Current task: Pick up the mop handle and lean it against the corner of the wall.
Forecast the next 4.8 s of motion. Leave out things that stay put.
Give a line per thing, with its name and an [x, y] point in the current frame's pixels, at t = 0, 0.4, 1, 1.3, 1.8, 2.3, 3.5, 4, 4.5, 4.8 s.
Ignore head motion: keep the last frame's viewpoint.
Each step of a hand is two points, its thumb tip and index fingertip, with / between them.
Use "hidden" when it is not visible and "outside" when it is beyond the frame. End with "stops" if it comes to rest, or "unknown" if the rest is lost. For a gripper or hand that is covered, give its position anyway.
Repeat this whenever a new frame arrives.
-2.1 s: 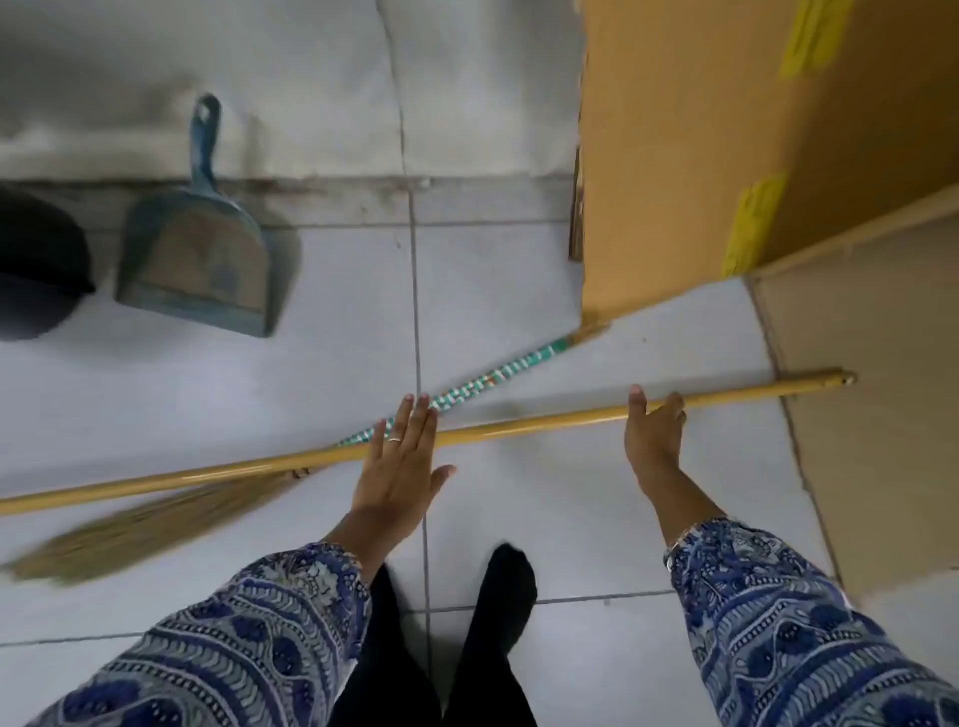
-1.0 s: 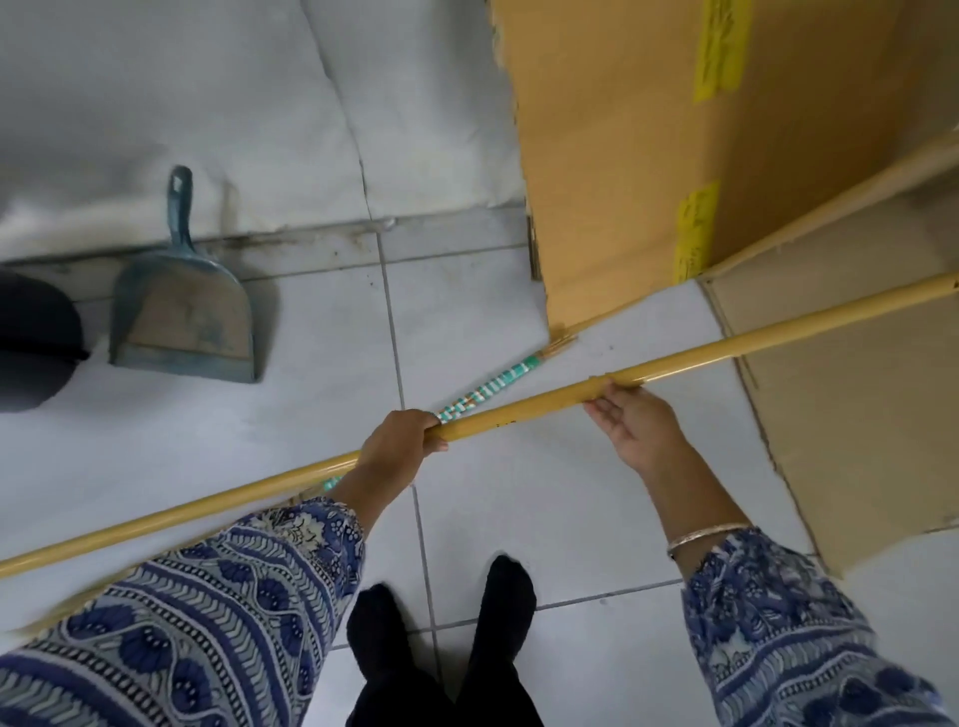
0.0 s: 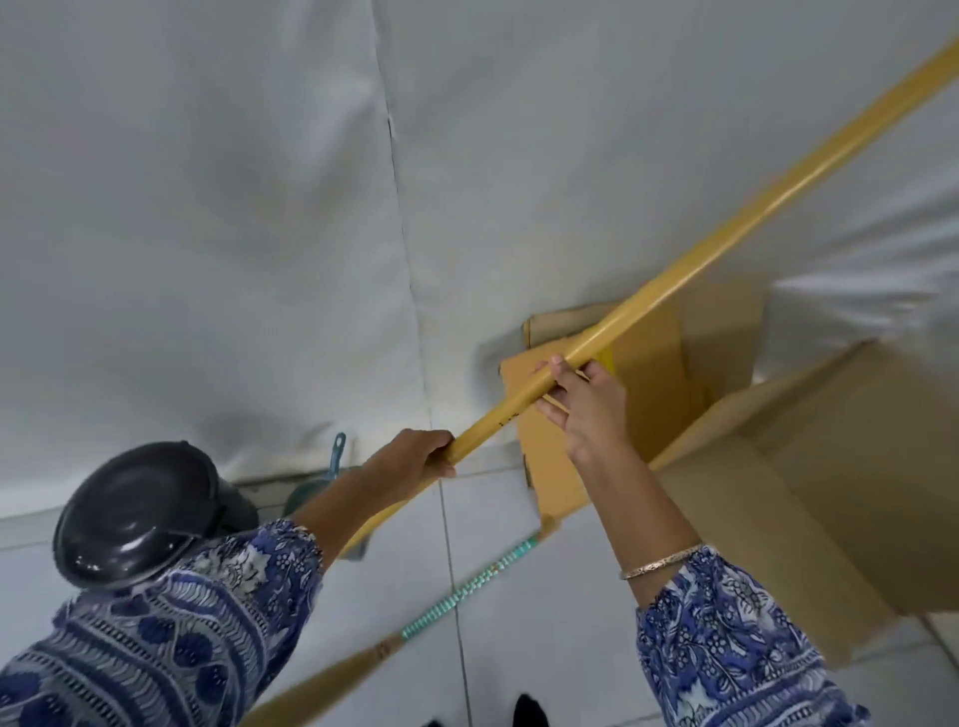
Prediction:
blue flat mop with yellow handle: [462, 447] [467, 211] hidden hidden outside outside outside outside outside outside
left hand: [451, 463]/[439, 462] [467, 277]/[431, 276] unknown
right hand: [550, 347]/[552, 351] outside unknown

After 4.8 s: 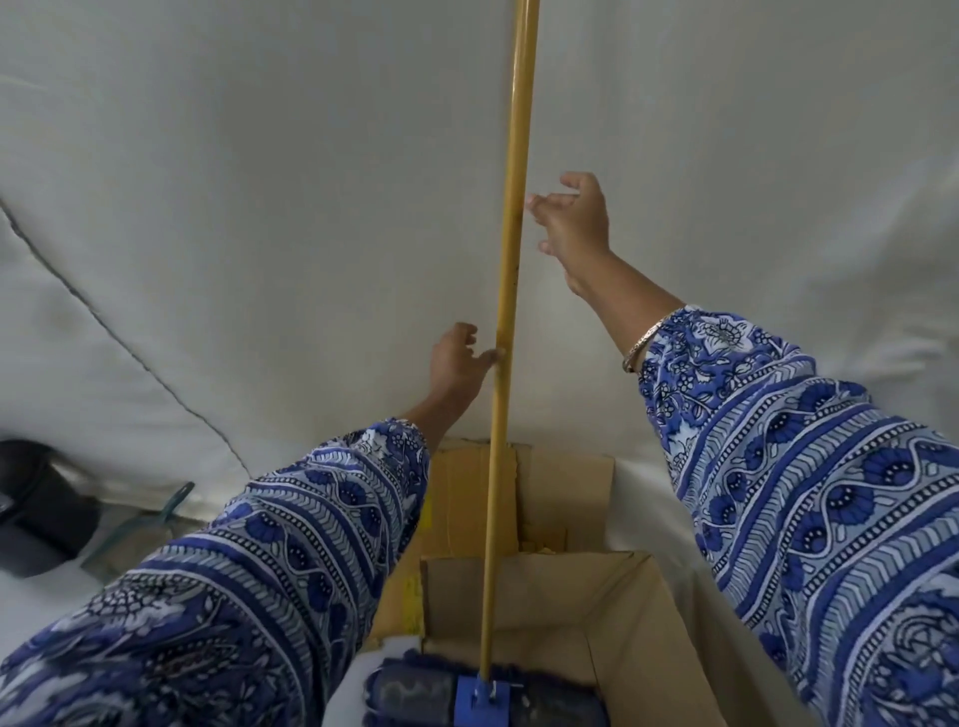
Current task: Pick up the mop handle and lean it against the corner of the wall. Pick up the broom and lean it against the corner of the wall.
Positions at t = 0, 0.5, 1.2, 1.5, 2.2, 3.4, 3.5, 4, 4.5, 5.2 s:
grass broom with green striped handle: hidden [221, 703] [221, 703] [221, 703] outside [284, 566] [353, 596] [586, 682] [624, 667] [618, 636]
left hand: [496, 353]/[472, 331] [237, 454]/[231, 441] outside [59, 675]/[64, 660] [171, 718]/[181, 709] [220, 589]/[232, 566] [285, 630]/[297, 599] outside/[587, 701] [646, 687]/[637, 672] [641, 646]/[631, 635]
right hand: [531, 202]/[558, 189] [349, 329]/[349, 333] [162, 584]/[158, 586] [209, 627]/[200, 627] [269, 688]/[269, 692] [266, 482]/[279, 484] [329, 513]/[361, 503] [642, 606]/[663, 591] [675, 585]/[682, 573] [661, 559]/[662, 547]

